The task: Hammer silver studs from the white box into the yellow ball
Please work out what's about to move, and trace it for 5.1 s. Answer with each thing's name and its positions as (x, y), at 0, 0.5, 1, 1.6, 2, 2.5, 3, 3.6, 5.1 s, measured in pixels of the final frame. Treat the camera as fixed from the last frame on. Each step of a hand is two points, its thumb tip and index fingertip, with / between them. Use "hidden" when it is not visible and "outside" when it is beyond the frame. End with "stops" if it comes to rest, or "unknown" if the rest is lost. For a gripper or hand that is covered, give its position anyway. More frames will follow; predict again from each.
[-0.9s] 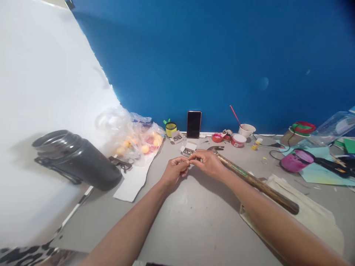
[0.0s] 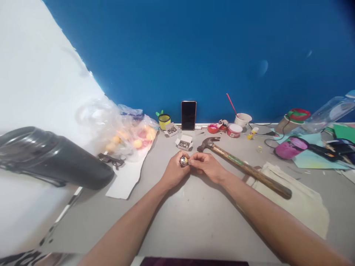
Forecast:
claw hammer with wooden handle: (241, 165) (241, 165) (241, 165) (241, 165) (241, 165) (242, 163) (232, 155) (222, 157) (223, 153)
left hand: (191, 167)/(188, 162) (190, 166)/(186, 165) (191, 166)/(186, 166) (190, 167)/(186, 167) (189, 167)/(186, 167) (192, 165)/(185, 159) (189, 162)/(186, 154) (189, 163)/(186, 160) (188, 164)/(186, 156)
right hand: (188, 161)/(191, 164) (186, 163)/(190, 166) (186, 165)/(190, 168) (186, 166)/(190, 169) (187, 164)/(190, 169) (209, 148)/(212, 146) (208, 146)/(211, 140) (199, 151)/(201, 150) (204, 149)/(204, 145)

